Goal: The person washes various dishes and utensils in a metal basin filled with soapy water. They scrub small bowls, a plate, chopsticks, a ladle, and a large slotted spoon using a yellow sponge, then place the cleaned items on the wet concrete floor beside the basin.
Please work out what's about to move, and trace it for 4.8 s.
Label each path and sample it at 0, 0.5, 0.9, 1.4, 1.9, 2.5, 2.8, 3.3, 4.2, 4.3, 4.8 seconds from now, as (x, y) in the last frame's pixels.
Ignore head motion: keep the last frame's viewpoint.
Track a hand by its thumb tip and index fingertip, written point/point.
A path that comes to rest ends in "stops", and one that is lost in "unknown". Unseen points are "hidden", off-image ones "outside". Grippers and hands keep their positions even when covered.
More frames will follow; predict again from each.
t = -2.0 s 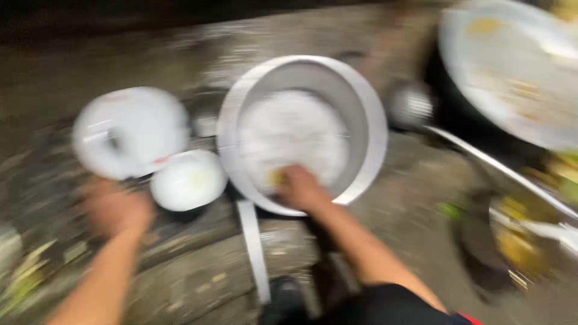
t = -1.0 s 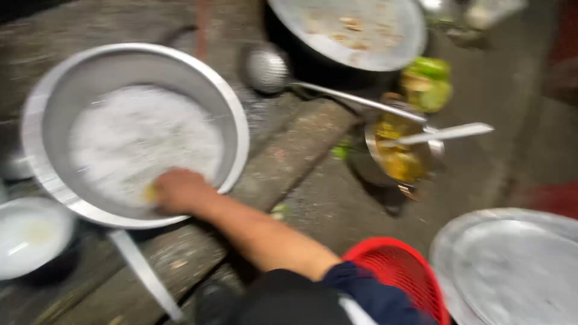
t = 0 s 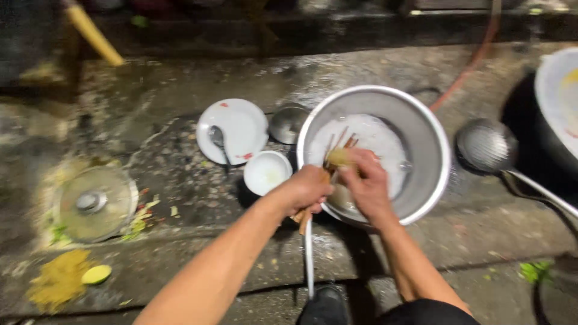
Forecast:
yellow sponge: (339, 158) (360, 171) (358, 150) (352, 170) (362, 174) (366, 155) (383, 148) (347, 150) (380, 151) (378, 153) (363, 153)
bunch of wooden chopsticks: (323, 181) (340, 176) (351, 186) (361, 192) (348, 165) (352, 188) (359, 188) (341, 187) (343, 177) (342, 168) (354, 159)
left hand: (330, 187)/(329, 190) (344, 189)/(340, 183) (358, 192)/(351, 193) (368, 199)/(368, 204) (343, 184)/(337, 181) (359, 186)/(356, 194) (365, 194)/(363, 199) (353, 193)/(349, 202) (354, 180)/(349, 183) (348, 176)/(342, 176) (356, 172)/(354, 170)
right hand: (347, 166)/(347, 156) (362, 176)/(360, 171) (357, 152)/(360, 148) (374, 147)/(375, 142) (360, 180)/(358, 162) (349, 159)/(357, 159) (364, 147)/(372, 150) (356, 156)/(359, 157) (377, 159)/(385, 151) (369, 168)/(380, 154) (357, 158)/(365, 156)

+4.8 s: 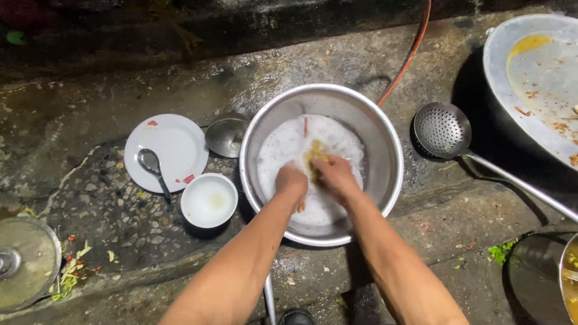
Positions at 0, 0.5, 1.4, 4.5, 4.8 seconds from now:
yellow sponge: (316, 155) (301, 171) (317, 167) stops
bunch of wooden chopsticks: (303, 167) (298, 190) (279, 150) hidden (152, 148)
large slotted metal spoon: (490, 166) (490, 166) (490, 166) (516, 175) (501, 178)
small metal soup spoon: (153, 167) (153, 167) (153, 167) hidden (131, 166)
left hand: (307, 183)/(306, 178) (297, 149)/(285, 157) (264, 122)/(279, 136) unknown
right hand: (310, 163)/(320, 157) (301, 181)/(302, 175) (300, 183)/(312, 184) (534, 216)/(536, 196) (532, 212)/(530, 213)

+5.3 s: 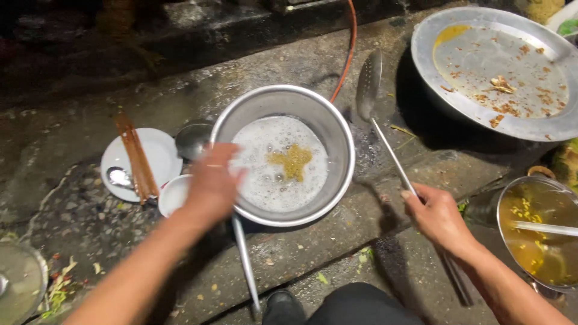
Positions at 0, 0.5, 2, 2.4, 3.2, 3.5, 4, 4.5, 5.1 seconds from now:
yellow sponge: (292, 161) (292, 161) (283, 135) (292, 158) (191, 194) (235, 177) (237, 184) (256, 183) (267, 168)
large slotted metal spoon: (393, 158) (361, 175) (203, 161) (207, 166) (225, 174) (197, 180) (227, 187) (244, 190) (222, 196)
left hand: (238, 171)/(238, 148) (328, 163)/(325, 154) (50, 195)/(97, 211) (59, 194)/(103, 212) (101, 195)/(132, 204) (101, 188)/(121, 201) (179, 215)/(167, 204) (203, 238)/(188, 245) (178, 247)/(173, 270)
right hand: (407, 192)/(408, 206) (368, 200)/(370, 216) (275, 157)/(268, 136) (278, 175)/(279, 156) (193, 204)/(177, 195) (243, 181)/(235, 174) (244, 185)/(239, 179) (261, 185)/(256, 179) (285, 169)/(272, 159)

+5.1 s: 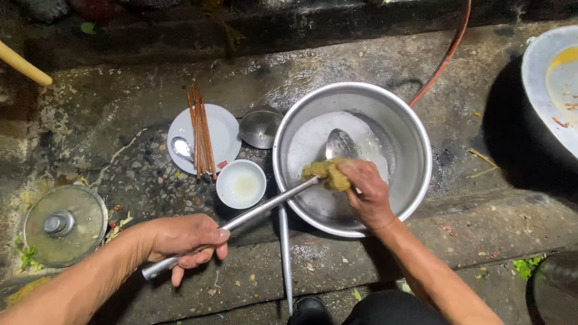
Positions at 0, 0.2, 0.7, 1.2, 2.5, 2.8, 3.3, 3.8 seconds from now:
yellow sponge: (329, 172) (344, 159) (328, 137) (328, 152) (370, 131) (332, 147) (363, 142) (355, 147)
large slotted metal spoon: (284, 196) (282, 190) (291, 188) (294, 195) (271, 174) (282, 176) (290, 197) (301, 178)
left hand: (231, 236)/(222, 257) (231, 226)/(211, 244) (235, 229)/(209, 243) (243, 239)/(219, 256) (213, 218)/(192, 237) (219, 214)/(196, 232) (238, 246)/(214, 264) (258, 235)/(239, 257)
right hand: (350, 179)/(340, 167) (364, 171)/(357, 155) (327, 143)/(319, 142) (336, 159)/(329, 148) (367, 140)/(366, 135) (340, 138)/(332, 128) (373, 147)/(370, 133) (353, 143)/(353, 140)

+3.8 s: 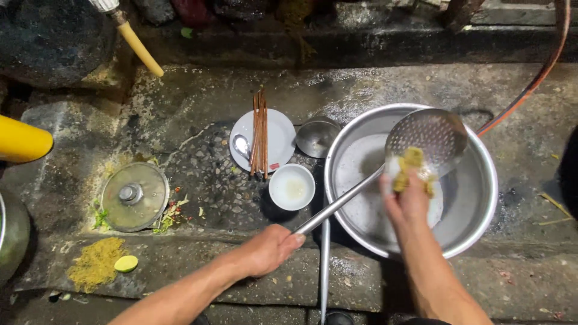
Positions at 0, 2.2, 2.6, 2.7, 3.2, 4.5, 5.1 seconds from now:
yellow sponge: (412, 169) (375, 195) stops
large slotted metal spoon: (354, 190) hidden hidden hidden (297, 113) (294, 108) (294, 108)
long-handled metal ladle: hidden outside outside outside outside (415, 133) (414, 142)
right hand: (410, 165)/(409, 162) outside outside outside outside (378, 211)/(383, 196) (370, 198)/(367, 197)

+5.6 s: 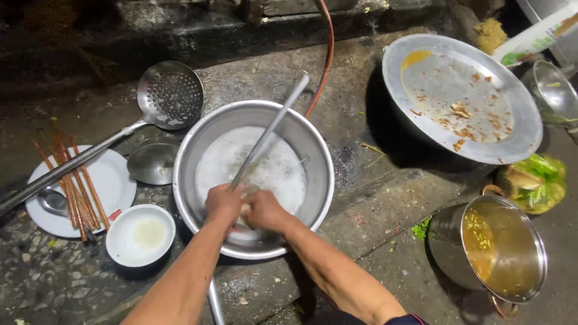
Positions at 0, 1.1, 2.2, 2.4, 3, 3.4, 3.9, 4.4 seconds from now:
yellow sponge: (247, 195) (264, 193) (275, 185) (256, 208) (259, 206) (237, 209) (258, 193) (257, 206)
long-handled metal ladle: (259, 146) (202, 157) (207, 144) (256, 132) (209, 137) (215, 137) (192, 136) (210, 195)
left hand: (246, 187)/(244, 192) (254, 180)/(233, 199) (256, 194)/(263, 189) (249, 179)/(249, 186) (207, 175)/(208, 193) (227, 168)/(233, 188) (215, 170)/(224, 183) (207, 184)/(211, 190)
right hand: (240, 212)/(236, 212) (263, 202)/(268, 190) (278, 188)/(266, 188) (246, 218)/(247, 194) (254, 216)/(259, 205) (230, 223)/(236, 224) (248, 206)/(252, 204) (269, 181)/(263, 188)

